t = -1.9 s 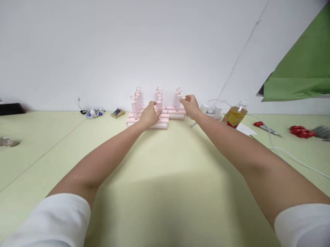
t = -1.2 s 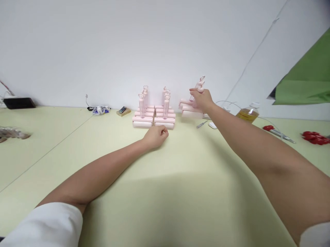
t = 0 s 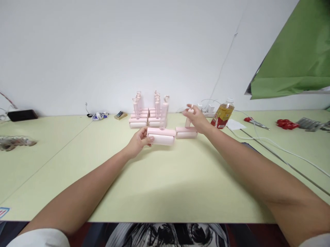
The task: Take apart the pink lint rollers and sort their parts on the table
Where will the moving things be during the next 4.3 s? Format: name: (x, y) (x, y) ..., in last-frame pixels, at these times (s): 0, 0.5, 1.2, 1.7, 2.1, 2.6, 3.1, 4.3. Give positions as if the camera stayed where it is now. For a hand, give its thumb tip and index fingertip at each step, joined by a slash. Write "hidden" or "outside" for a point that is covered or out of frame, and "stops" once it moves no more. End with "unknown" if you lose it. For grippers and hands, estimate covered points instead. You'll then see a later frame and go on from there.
pink lint roller frame: (161, 132) (177, 153) (183, 143) (166, 140) (168, 162) stops
white lint paper roll: (161, 140) (171, 158) (177, 145) (161, 136) (169, 151) (170, 150) (165, 144) (165, 146)
translucent roller cover: (161, 141) (170, 160) (156, 133) stops
clear tube handle: (164, 115) (200, 148) (204, 141) (182, 149) (175, 185) (173, 183) stops
pink heart-shaped handle cap: (167, 99) (220, 142) (225, 137) (203, 161) (184, 211) (178, 211) (180, 206) (180, 206)
left hand: (155, 137)/(154, 131) (166, 150)/(161, 136) (162, 138)/(163, 128) (167, 137)/(165, 140) (172, 160)/(169, 157) (173, 155)/(170, 156) (164, 151)/(164, 140) (162, 152)/(153, 143)
right hand: (186, 111)/(189, 106) (185, 146)/(181, 149) (193, 136)/(190, 140) (182, 157)/(178, 140) (179, 153)/(180, 148) (179, 156)/(183, 149) (178, 152)/(177, 142) (176, 148)/(173, 144)

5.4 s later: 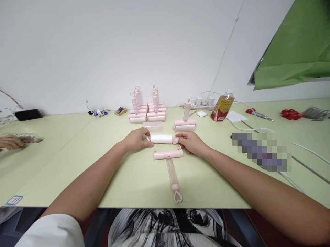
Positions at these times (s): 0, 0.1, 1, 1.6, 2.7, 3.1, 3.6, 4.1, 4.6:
pink lint roller frame: (168, 154) (168, 154) (168, 154) (168, 154) (168, 154) (168, 154) (168, 154) (167, 154) (160, 153)
white lint paper roll: (161, 139) (161, 138) (134, 122) stops
clear tube handle: (172, 172) (172, 172) (172, 172) (172, 172) (172, 172) (172, 172) (172, 172) (171, 173) (174, 156)
round pink end cap: (175, 140) (175, 140) (172, 141) (172, 141) (158, 139) stops
left hand: (153, 144)/(149, 138) (152, 144)/(149, 139) (131, 117)/(131, 118) (144, 134)/(146, 133) (155, 138)/(155, 136) (152, 132)/(152, 132) (153, 136)/(152, 134) (169, 153)/(162, 158) (166, 144)/(167, 147)
right hand: (175, 141)/(174, 137) (175, 141)/(174, 137) (178, 142)/(175, 138) (181, 144)/(174, 139) (178, 143)/(173, 139) (177, 143)/(173, 139) (176, 143)/(173, 140) (176, 141)/(173, 138) (173, 164)/(171, 161)

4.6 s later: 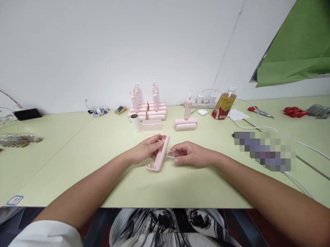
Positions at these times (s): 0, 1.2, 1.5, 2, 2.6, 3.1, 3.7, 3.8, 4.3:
pink lint roller frame: (161, 153) (156, 145) (155, 128) (153, 130) stops
clear tube handle: (174, 155) (185, 141) (179, 144) (177, 144) (169, 146) (169, 153) (163, 148) (162, 146) (163, 143)
pink heart-shaped handle cap: hidden hidden hidden hidden (183, 146) (176, 151) (182, 142) (182, 142) (177, 150)
left hand: (167, 144)/(168, 146) (160, 147)/(160, 151) (153, 126)/(152, 127) (152, 129)/(152, 130) (162, 147)/(162, 146) (175, 157)/(169, 156) (162, 149)/(163, 146) (161, 148)/(162, 145) (168, 150)/(165, 142)
right hand: (174, 164)/(171, 161) (185, 151)/(190, 150) (180, 154)/(182, 153) (179, 152)/(180, 151) (175, 149)/(179, 154) (172, 150)/(179, 160) (176, 142)/(188, 148) (176, 144)/(188, 149) (174, 151)/(185, 155)

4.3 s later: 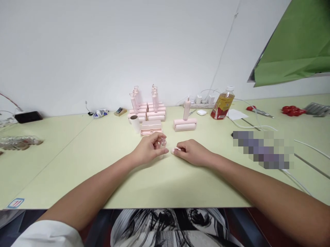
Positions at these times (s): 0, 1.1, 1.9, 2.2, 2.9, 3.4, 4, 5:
pink lint roller frame: (185, 121) (185, 121) (185, 121) (185, 121) (185, 121) (184, 123) (174, 128) (166, 130)
white lint paper roll: (185, 127) (185, 127) (185, 127) (185, 127) (185, 127) (184, 129) (174, 134) (170, 139)
translucent roller cover: hidden hidden hidden hidden hidden (184, 129) (174, 135) (171, 141)
clear tube handle: (162, 143) (129, 125) stops
clear tube handle: (187, 111) (187, 111) (187, 111) (187, 111) (187, 111) (185, 113) (174, 117) (149, 124)
left hand: (168, 151)/(165, 142) (137, 132)/(131, 133) (139, 128)/(135, 129) (139, 128)/(135, 129) (134, 125)/(129, 123) (148, 131)/(149, 127) (154, 139)/(157, 130) (164, 135)/(165, 134)
right hand: (174, 151)/(185, 155) (172, 156)/(170, 155) (172, 155)/(170, 154) (173, 155)/(170, 154) (189, 130)/(188, 130) (189, 130)/(193, 121) (182, 135)/(183, 128) (170, 142)/(166, 135)

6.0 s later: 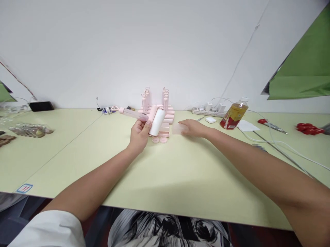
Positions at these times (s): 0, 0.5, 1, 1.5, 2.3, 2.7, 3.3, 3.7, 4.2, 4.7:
pink lint roller frame: (152, 118) (177, 133) (180, 143) (170, 161) (171, 156) (168, 162) stops
white lint paper roll: (157, 122) (185, 133) (185, 139) (173, 153) (176, 143) (178, 139) (178, 144) (178, 146) (178, 141) (180, 140)
translucent roller cover: (180, 129) (182, 129) (187, 129) stops
clear tube handle: (136, 115) (162, 129) (165, 149) (156, 176) (157, 167) (152, 168) stops
round pink end cap: hidden hidden hidden hidden (174, 130) (171, 131) (167, 141) (167, 145) (165, 136) (171, 143)
left hand: (152, 120)/(149, 122) (176, 142)/(172, 136) (165, 133)/(166, 134) (166, 147)/(163, 141) (170, 139)/(162, 138) (171, 146)/(169, 143) (168, 144)/(170, 139) (167, 148)/(172, 144) (165, 139)/(168, 131) (173, 147)/(174, 130)
right hand: (183, 132)/(179, 123) (182, 131)/(178, 135) (182, 137)/(183, 143) (168, 153)/(172, 157) (175, 142)/(176, 148) (175, 146)/(175, 138) (177, 150)/(174, 142) (177, 152)/(173, 145) (176, 147)/(176, 141) (182, 139)/(176, 145)

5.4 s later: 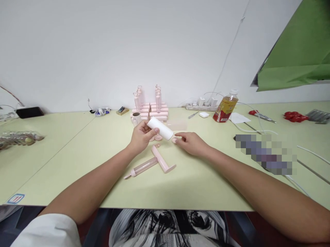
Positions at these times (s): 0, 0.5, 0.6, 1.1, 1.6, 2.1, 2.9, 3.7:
pink lint roller frame: (160, 158) (160, 158) (160, 158) (160, 158) (160, 158) (160, 158) (160, 158) (175, 147)
white lint paper roll: (161, 128) (163, 130) (162, 129) (161, 126) (200, 111) (197, 122) stops
clear tube handle: (145, 166) (145, 166) (145, 166) (145, 166) (145, 166) (145, 166) (145, 166) (164, 147)
round pink end cap: (172, 137) (175, 138) (174, 139) (175, 153) (175, 153) (175, 153) (182, 138) hidden
left hand: (161, 130)/(154, 126) (162, 131)/(156, 127) (162, 130)/(156, 126) (162, 129)/(157, 126) (166, 139)/(167, 133) (160, 135)/(161, 135) (157, 141)/(154, 144) (163, 155)/(156, 152)
right hand: (175, 140)/(173, 137) (174, 141)/(168, 133) (175, 139)/(172, 134) (173, 142)/(172, 132) (204, 111)/(209, 110) (195, 119)/(196, 113) (184, 140)/(182, 143) (175, 135)/(173, 143)

